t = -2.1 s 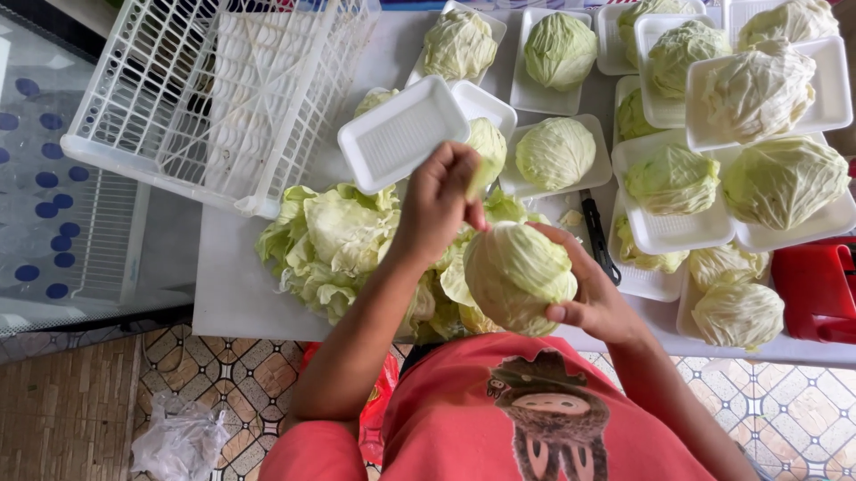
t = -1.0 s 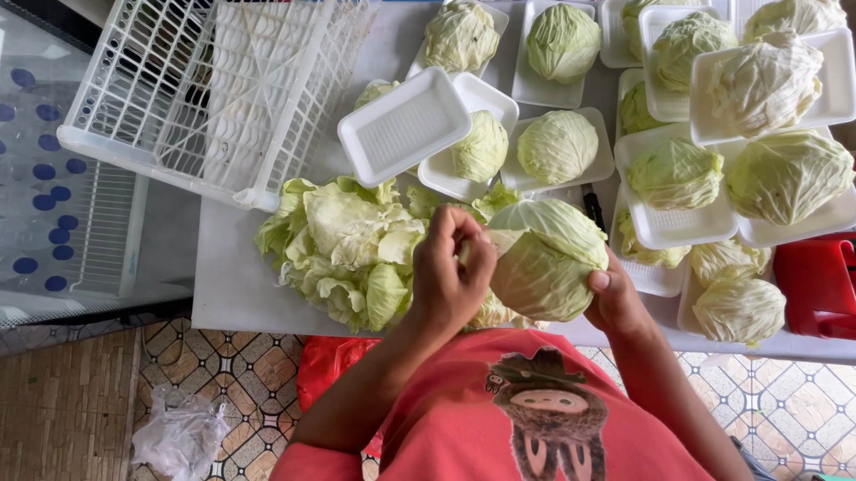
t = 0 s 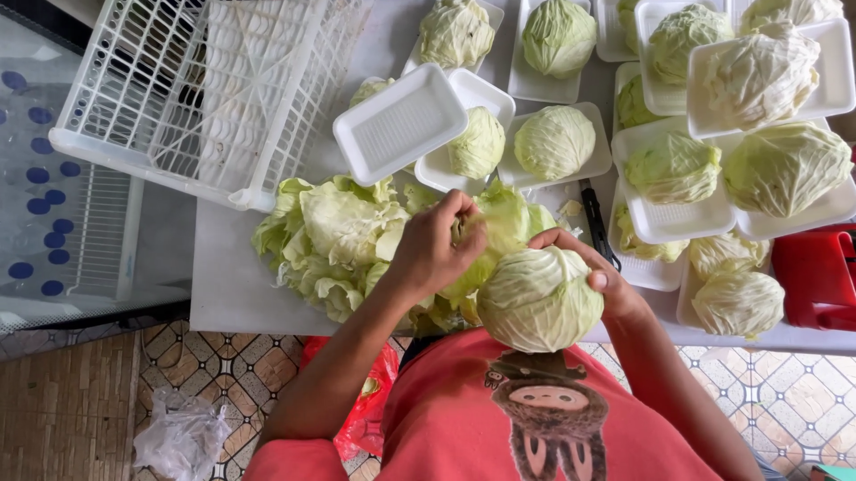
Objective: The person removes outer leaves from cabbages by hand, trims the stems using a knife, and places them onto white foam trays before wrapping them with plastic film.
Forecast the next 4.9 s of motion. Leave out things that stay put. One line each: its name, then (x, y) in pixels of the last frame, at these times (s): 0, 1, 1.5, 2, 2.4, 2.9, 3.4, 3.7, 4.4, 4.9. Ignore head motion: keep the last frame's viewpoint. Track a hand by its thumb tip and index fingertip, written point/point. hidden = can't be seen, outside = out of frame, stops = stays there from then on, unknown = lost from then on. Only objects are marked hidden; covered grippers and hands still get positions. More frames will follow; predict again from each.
pale green cabbage: (539, 299) (516, 246) (539, 239) (499, 231) (490, 218) (476, 205) (459, 211) (463, 211) (470, 217) (491, 228)
large green cabbage leaf: (492, 230) (485, 195) (448, 240) (416, 256) hidden hidden hidden hidden hidden hidden
left hand: (484, 238)/(471, 224) (500, 173)/(499, 182) (458, 243)/(426, 221) (453, 245)/(496, 204) (424, 237)/(490, 198) (422, 239)/(463, 189) (444, 254)/(429, 198) (455, 260)/(429, 205) (469, 272)/(422, 214) (464, 261)/(457, 208)
right hand: (594, 288)/(524, 247) (505, 274)/(529, 202) (552, 266)/(575, 182) (566, 259)/(568, 215) (516, 298)/(551, 227) (509, 273)/(538, 228) (523, 237)/(519, 235) (529, 229)/(525, 234) (527, 252)/(533, 241) (584, 204)/(562, 192)

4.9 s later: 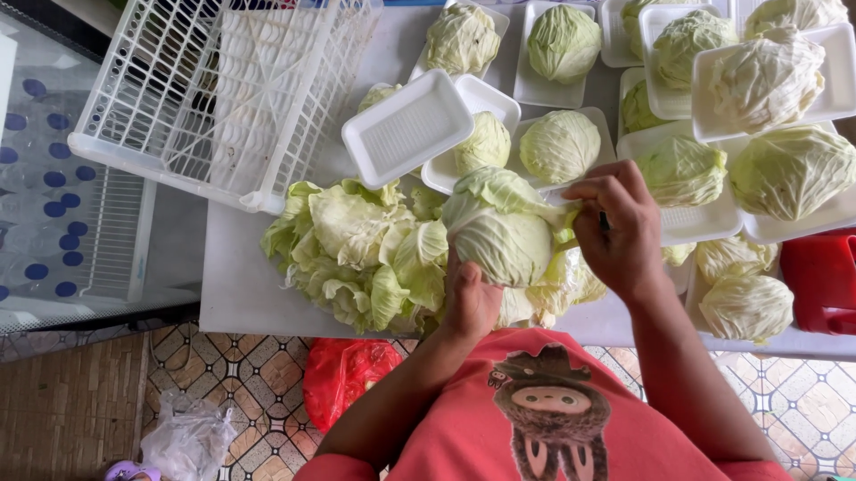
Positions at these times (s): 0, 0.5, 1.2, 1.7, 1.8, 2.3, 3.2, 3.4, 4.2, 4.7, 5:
pale green cabbage: (498, 230) (518, 241) (523, 256) (518, 255) (515, 253) (524, 278) (510, 218) (504, 222) (535, 233) (539, 233) (508, 207)
large green cabbage leaf: (535, 203) (564, 185) (602, 178) (532, 191) (527, 191) (536, 196) (659, 186) (579, 240) hidden hidden hidden
left hand: (471, 263)/(464, 210) (499, 292)/(482, 203) (520, 313)/(502, 212) (518, 311)/(502, 208) (516, 317)/(501, 210) (509, 334)/(506, 224) (464, 217)/(503, 208) (442, 228)/(497, 210) (543, 291)/(544, 237) (527, 268)/(532, 203) (528, 249)/(468, 184)
right hand: (590, 206)/(568, 194) (609, 176)/(596, 196) (594, 185)/(614, 196) (557, 221)/(527, 196) (561, 212)/(530, 211) (561, 196)/(558, 219) (635, 176)/(659, 172) (559, 217)/(573, 195) (598, 225)/(541, 180) (606, 208)/(535, 185) (559, 220)/(569, 208)

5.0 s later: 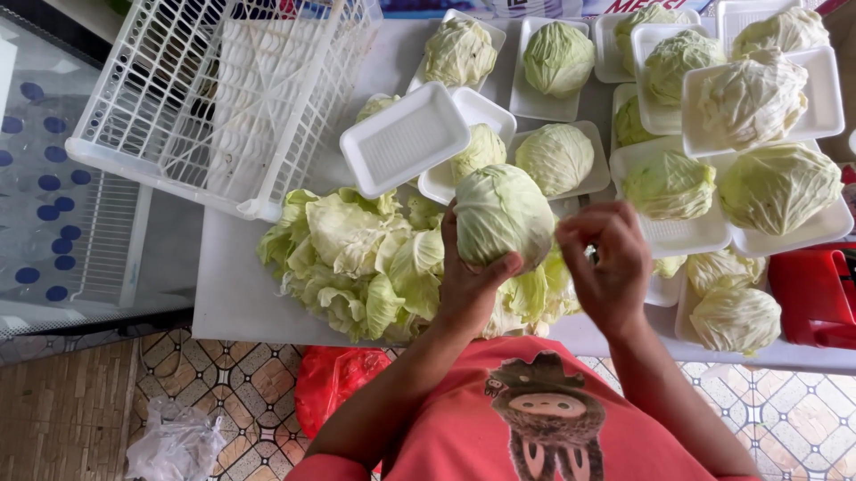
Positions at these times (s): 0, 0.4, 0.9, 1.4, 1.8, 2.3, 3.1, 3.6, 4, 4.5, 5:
pale green cabbage: (503, 218) (488, 218) (488, 222) (508, 238) (506, 237) (527, 265) (491, 221) (490, 226) (496, 226) (515, 251) (509, 233)
torn pale cabbage leaf: hidden hidden hidden (557, 212) (570, 214) (585, 216) (559, 225) (544, 231) (551, 245) (555, 220) (577, 220)
left hand: (522, 260)/(464, 194) (520, 271)/(434, 195) (528, 283)/(438, 198) (534, 294)/(465, 206) (534, 293)/(471, 209) (537, 330)/(498, 222) (517, 273)/(441, 201) (507, 272)/(442, 204) (512, 276)/(449, 205) (520, 311)/(484, 210) (540, 267)/(474, 192)
right hand: (553, 231)/(563, 219) (530, 245)/(531, 247) (528, 249)/(529, 250) (586, 215)/(587, 203) (526, 253)/(544, 228) (607, 172)/(600, 187) (521, 269)/(539, 251) (566, 244)/(556, 233) (573, 234)/(566, 203) (567, 228)/(554, 218) (554, 225)/(556, 251)

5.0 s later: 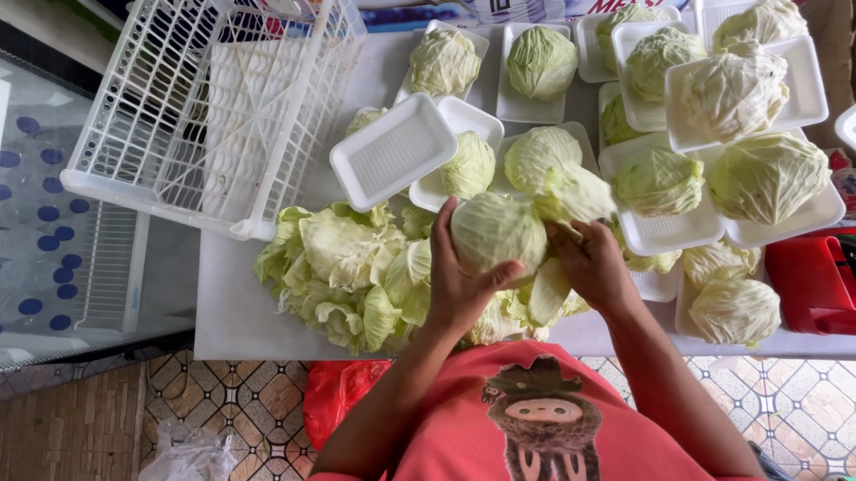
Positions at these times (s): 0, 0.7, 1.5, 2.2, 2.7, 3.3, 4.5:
pale green cabbage: (498, 238) (463, 259) (462, 241) (486, 244) (484, 247) (476, 253) (479, 270)
black-handled knife: hidden hidden (585, 222) (570, 255) (531, 271) (525, 267) (539, 268)
torn pale cabbage leaf: (567, 220) (590, 214) (539, 249) hidden hidden hidden hidden
left hand: (529, 271)/(461, 199) (461, 250)/(491, 207) (403, 226)/(477, 204) (440, 238)/(483, 213) (449, 249)/(456, 199) (447, 259)/(458, 216) (441, 228)/(501, 236)
right hand: (544, 227)/(548, 252) (568, 222)/(557, 222) (588, 246)/(593, 225) (581, 269)/(566, 223) (531, 286)/(519, 232) (522, 280)/(509, 234) (548, 278)/(518, 242)

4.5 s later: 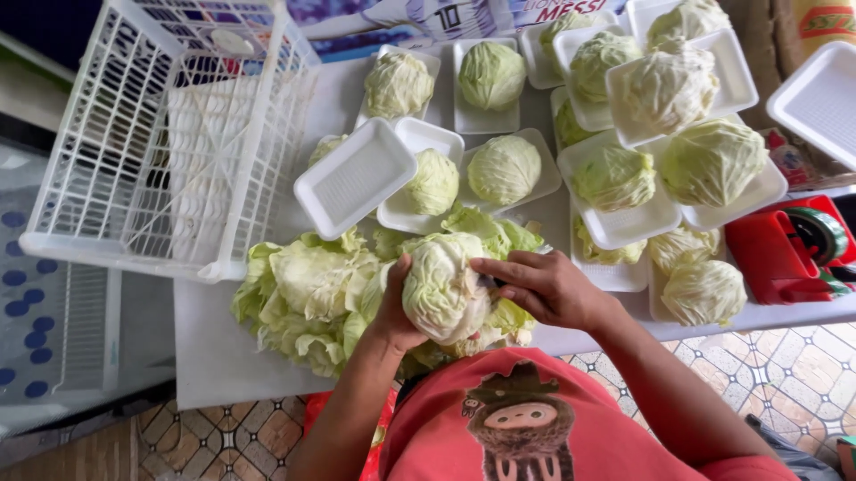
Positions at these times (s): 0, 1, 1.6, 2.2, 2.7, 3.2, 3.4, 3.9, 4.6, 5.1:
pale green cabbage: (447, 286) (456, 265) (453, 284) (423, 236) (426, 252) (429, 266) (423, 266) (434, 272) (451, 281) (466, 297)
black-handled knife: (495, 281) (500, 255) (486, 263) (548, 308) (490, 273) (481, 275) (481, 272) (497, 276) (485, 283) (496, 272)
left hand: (403, 250)/(466, 249) (410, 284)/(465, 231) (392, 263)/(460, 229) (372, 241)/(411, 212) (412, 274)/(416, 221) (416, 292)/(419, 231) (420, 299)/(400, 229) (410, 304)/(434, 231) (414, 285)/(452, 269) (445, 306)/(455, 246)
right hand: (506, 289)/(473, 257) (506, 265)/(481, 230) (486, 272)/(459, 235) (500, 256)/(506, 223) (485, 294)/(467, 222) (472, 292)/(452, 227) (471, 286)/(449, 225) (493, 290)/(458, 230) (483, 298)/(445, 251) (492, 281)/(463, 256)

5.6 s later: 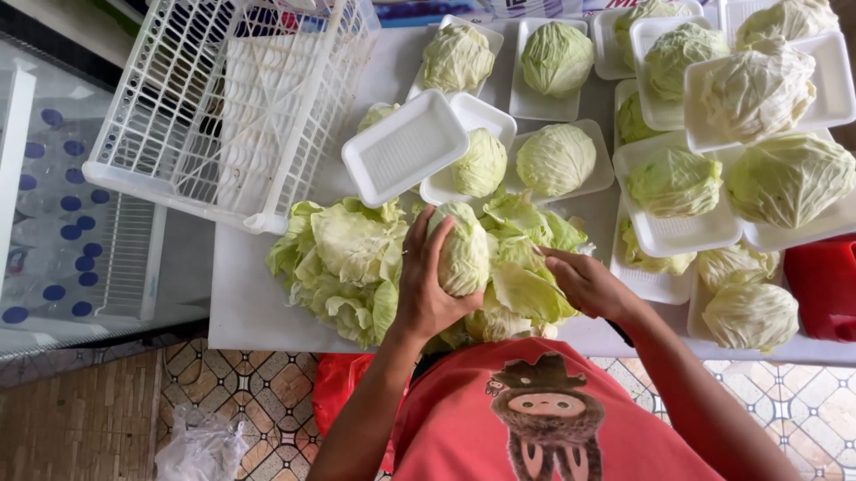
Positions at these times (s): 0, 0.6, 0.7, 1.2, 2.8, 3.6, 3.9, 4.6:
pale green cabbage: (457, 250) (390, 269) (372, 275) (284, 268) (232, 30) (251, 64) (252, 76) (252, 76)
black-handled knife: (602, 314) (572, 265) stops
white foam tray: (405, 148) (405, 148) (405, 148) (398, 114) (216, 45) (250, 77) (254, 86) (254, 86)
pile of loose cabbage leaves: (421, 270) (421, 270) (421, 270) (421, 270) (421, 270) (421, 270) (421, 270) (404, 275)
left hand: (475, 283)/(448, 218) (409, 305)/(346, 245) (391, 312)/(324, 254) (302, 310)/(202, 251) (174, 26)/(170, 52) (257, 63)/(223, 65) (414, 197)/(380, 161) (396, 258)/(398, 217)
right hand: (556, 263)/(536, 252) (569, 194)/(573, 179) (529, 157)/(534, 142) (457, 106)/(464, 94) (367, 195)/(358, 173) unknown

